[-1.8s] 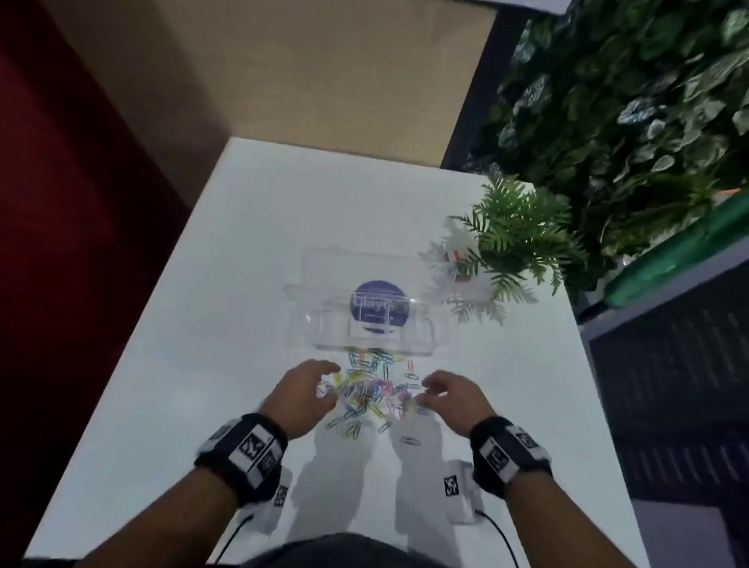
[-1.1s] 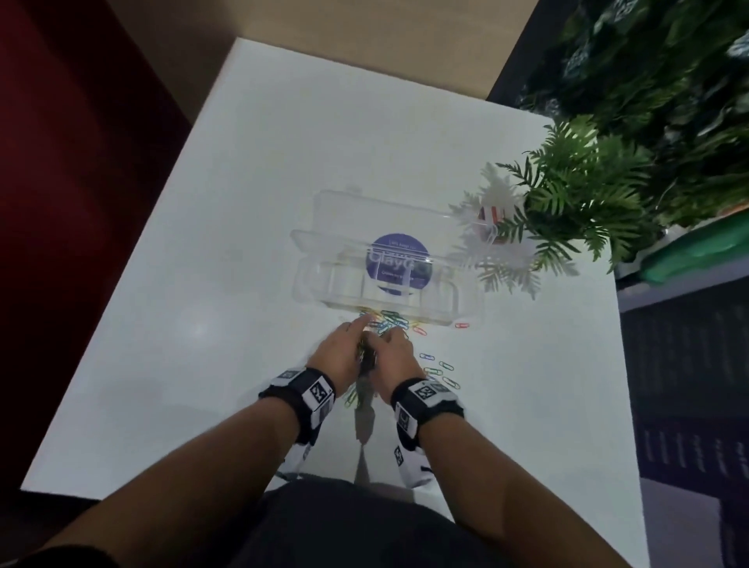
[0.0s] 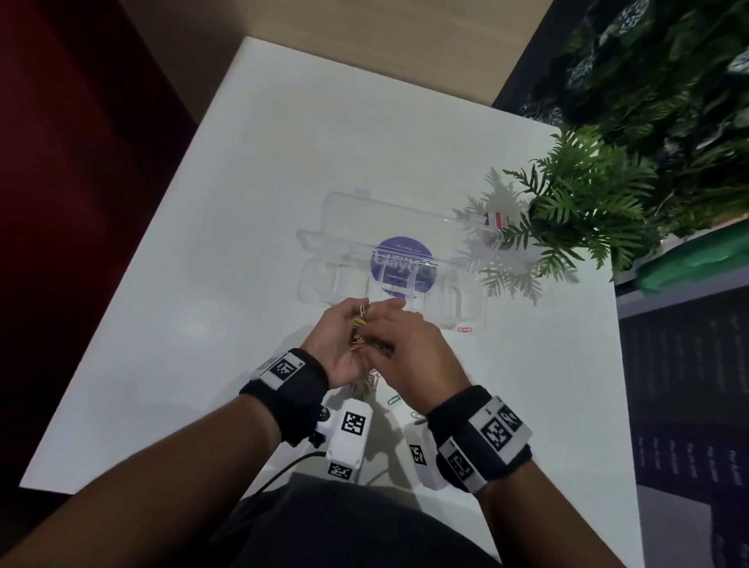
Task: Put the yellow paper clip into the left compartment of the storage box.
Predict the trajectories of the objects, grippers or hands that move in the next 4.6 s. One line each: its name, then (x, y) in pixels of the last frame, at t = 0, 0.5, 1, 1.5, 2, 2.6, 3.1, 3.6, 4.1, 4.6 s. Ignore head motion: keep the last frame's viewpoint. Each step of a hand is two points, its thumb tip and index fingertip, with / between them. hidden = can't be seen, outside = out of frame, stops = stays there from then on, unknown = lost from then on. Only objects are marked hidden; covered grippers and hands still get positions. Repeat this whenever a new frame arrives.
bunch of colored paper clips: (358, 333) (363, 348) (352, 354) (348, 344) (317, 328) (300, 325) (291, 323) (303, 307) (308, 312) (316, 304)
yellow paper clip: hidden hidden hidden hidden hidden (320, 258) (305, 281) stops
left hand: (371, 304)/(404, 308) (379, 314)/(399, 325) (369, 323)/(380, 332) (353, 319)/(381, 329) (327, 300)/(344, 309) (299, 302)/(323, 305) (288, 297)/(312, 299) (297, 281)/(324, 279) (313, 286)/(340, 284) (310, 279)/(336, 277)
right hand: (368, 349)/(355, 341) (379, 330)/(363, 322) (353, 357)/(340, 343) (365, 329)/(362, 331) (331, 319)/(326, 319) (343, 270)/(339, 268) (359, 299)/(366, 289) (341, 293)/(338, 284) (312, 311)/(309, 314) (344, 309)/(331, 308)

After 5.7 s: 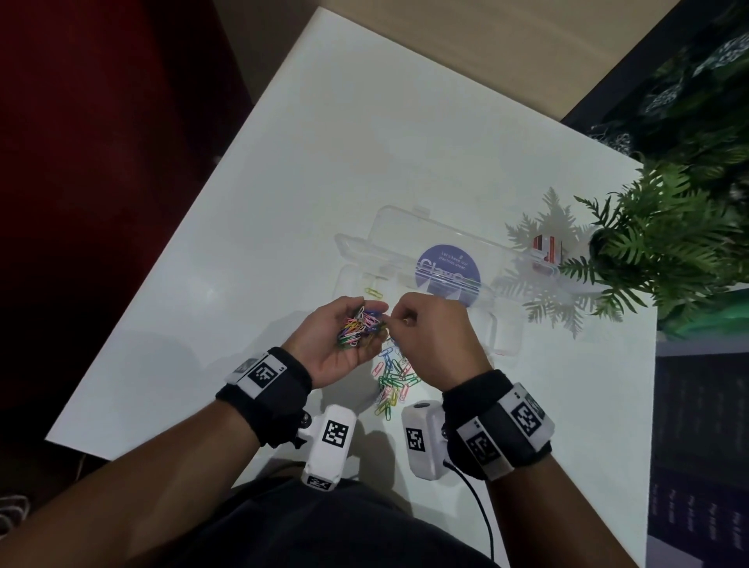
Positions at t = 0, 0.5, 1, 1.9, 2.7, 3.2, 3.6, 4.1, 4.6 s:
bunch of colored paper clips: (360, 327) (363, 335) (338, 327) (356, 335) (373, 346) (375, 351) (377, 340) (365, 329) (369, 337)
yellow paper clip: hidden (381, 325) (386, 321) (367, 282) stops
left hand: (364, 301)/(386, 310) (379, 314)/(375, 318) (351, 299)/(349, 305) (368, 302)/(381, 320) (369, 293)/(399, 339) (367, 280)/(395, 337) (379, 305)/(401, 330) (365, 304)/(392, 320) (380, 315)/(398, 321)
right hand: (395, 314)/(392, 324) (391, 324)/(393, 335) (397, 327)/(399, 335) (384, 324)/(392, 321) (375, 317)/(377, 318) (382, 325)/(378, 329) (407, 303)/(409, 305) (414, 285)/(414, 283) (391, 325)/(389, 317)

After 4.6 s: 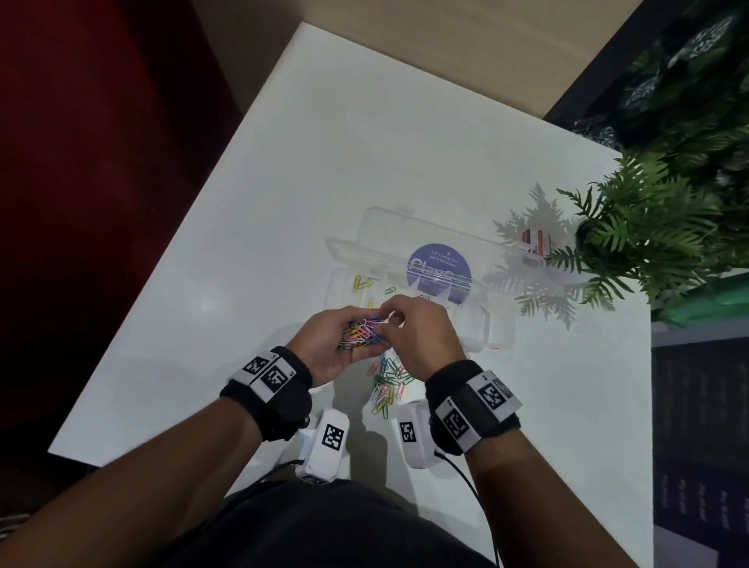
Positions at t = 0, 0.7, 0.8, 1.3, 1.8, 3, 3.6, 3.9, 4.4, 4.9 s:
bunch of colored paper clips: (360, 335) (361, 335) (364, 334) (356, 336) (370, 341) (381, 326) (380, 329) (374, 327) (385, 333) (388, 335)
blue paper clip: hidden (404, 324) (402, 326) (422, 301) hidden (423, 301) stops
left hand: (370, 313)/(388, 318) (369, 311)/(392, 319) (372, 311)/(395, 317) (370, 313)/(388, 318) (384, 316)/(404, 319) (386, 307)/(415, 309) (386, 307)/(410, 310) (377, 303)/(405, 308) (384, 299)/(419, 317) (386, 298)/(421, 319)
right hand: (381, 322)/(379, 315) (415, 318)/(414, 319) (408, 322)/(405, 324) (429, 306)/(425, 309) (398, 319)/(402, 322) (402, 324)/(390, 309) (424, 319)/(427, 325) (443, 300)/(438, 301) (401, 307)/(400, 305) (421, 312)/(411, 310)

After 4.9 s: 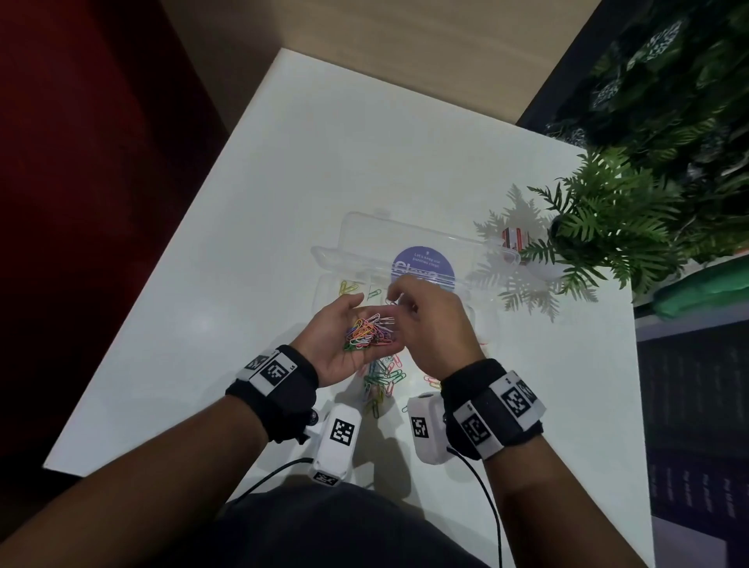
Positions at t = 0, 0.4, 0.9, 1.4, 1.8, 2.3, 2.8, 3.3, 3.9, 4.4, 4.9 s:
bunch of colored paper clips: (370, 331) (361, 335) (362, 336) (378, 339) (379, 348) (371, 331) (377, 331) (380, 341) (380, 344) (380, 348) (376, 341)
pink paper clip: hidden hidden hidden hidden (406, 331) (445, 303) hidden hidden hidden hidden (442, 326)
left hand: (366, 297)/(401, 314) (366, 299)/(396, 319) (370, 304)/(389, 316) (393, 309)/(408, 326) (394, 330)/(393, 337) (367, 295)/(401, 315) (371, 300)/(407, 312) (387, 321)/(415, 329) (386, 320)/(408, 332) (392, 321)/(416, 333) (382, 317)/(410, 326)
right hand: (398, 306)/(388, 304) (375, 324)/(371, 319) (376, 322)/(368, 319) (407, 316)/(404, 324) (418, 324)/(418, 326) (455, 307)/(446, 305) (393, 339)/(392, 334) (402, 333)/(382, 324) (394, 341)/(383, 322) (401, 328)/(397, 329) (455, 310)/(451, 313)

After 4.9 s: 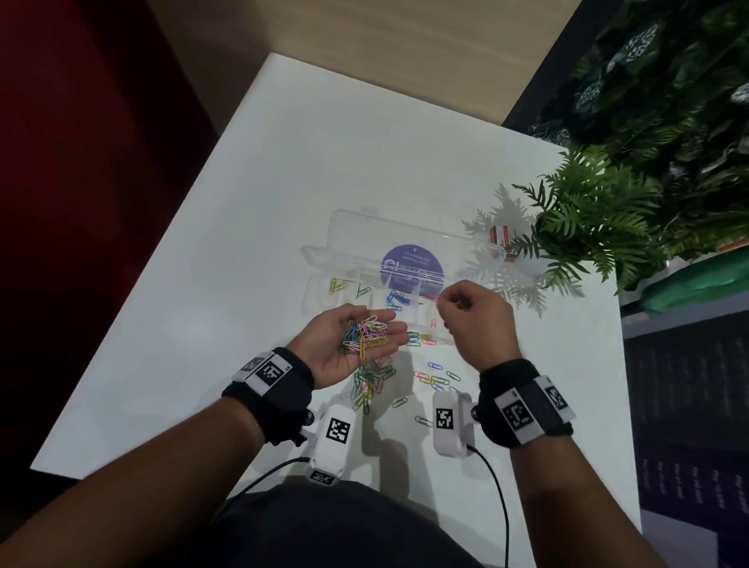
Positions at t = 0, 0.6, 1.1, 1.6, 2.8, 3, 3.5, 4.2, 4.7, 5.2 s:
bunch of colored paper clips: (364, 335) (366, 329) (363, 336) (376, 334) (374, 344) (375, 349) (376, 345) (370, 344) (370, 340) (362, 339)
left hand: (369, 312)/(397, 320) (365, 299)/(400, 313) (364, 292)/(398, 321) (378, 307)/(411, 322) (388, 324)/(406, 333) (391, 331)/(408, 333) (392, 325)/(402, 333) (390, 323)/(404, 329) (383, 318)/(396, 325) (375, 316)/(388, 323)
right hand: (441, 303)/(437, 306) (447, 296)/(439, 292) (377, 319)/(381, 325) (420, 314)/(409, 310) (410, 321)/(400, 324) (405, 329)/(399, 328) (396, 332)/(393, 327) (395, 330)/(391, 331) (435, 310)/(434, 321) (448, 298)/(447, 306)

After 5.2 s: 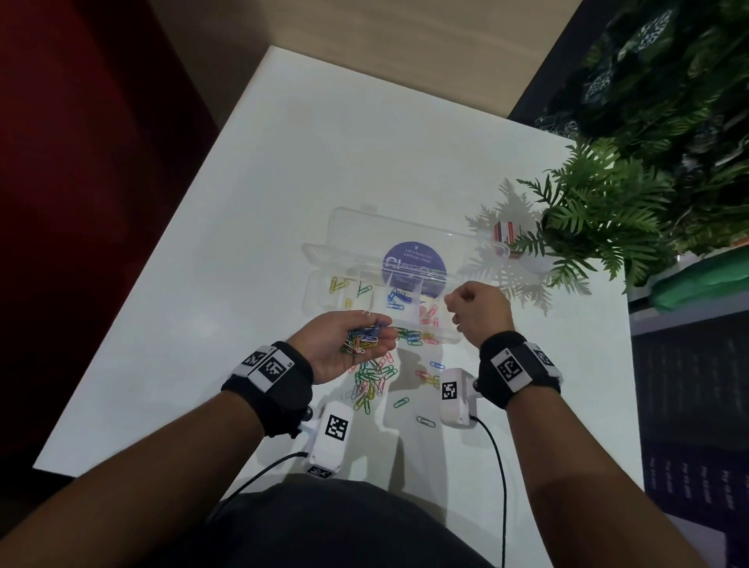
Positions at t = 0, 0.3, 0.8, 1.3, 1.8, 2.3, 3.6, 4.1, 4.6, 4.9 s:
bunch of colored paper clips: (362, 340) (364, 338) (375, 328) (381, 328) (356, 336) (357, 336) (360, 333) (377, 328) (372, 326) (370, 326)
yellow paper clip: hidden hidden (448, 301) (439, 316) (357, 279) hidden hidden hidden hidden hidden
left hand: (375, 317)/(388, 324) (377, 316)/(390, 323) (374, 293)/(406, 319) (382, 301)/(412, 321) (349, 305)/(385, 324) (352, 287)/(393, 322) (364, 304)/(390, 322) (379, 298)/(406, 312) (374, 297)/(414, 307) (371, 297)/(407, 308)
right hand: (450, 297)/(449, 306) (447, 288)/(448, 298) (457, 307)/(444, 301) (445, 318)/(445, 314) (363, 276)/(358, 273) (376, 325)/(371, 322) (468, 305)/(469, 304) (485, 312)/(484, 311) (389, 344)/(382, 340) (392, 338)/(383, 335)

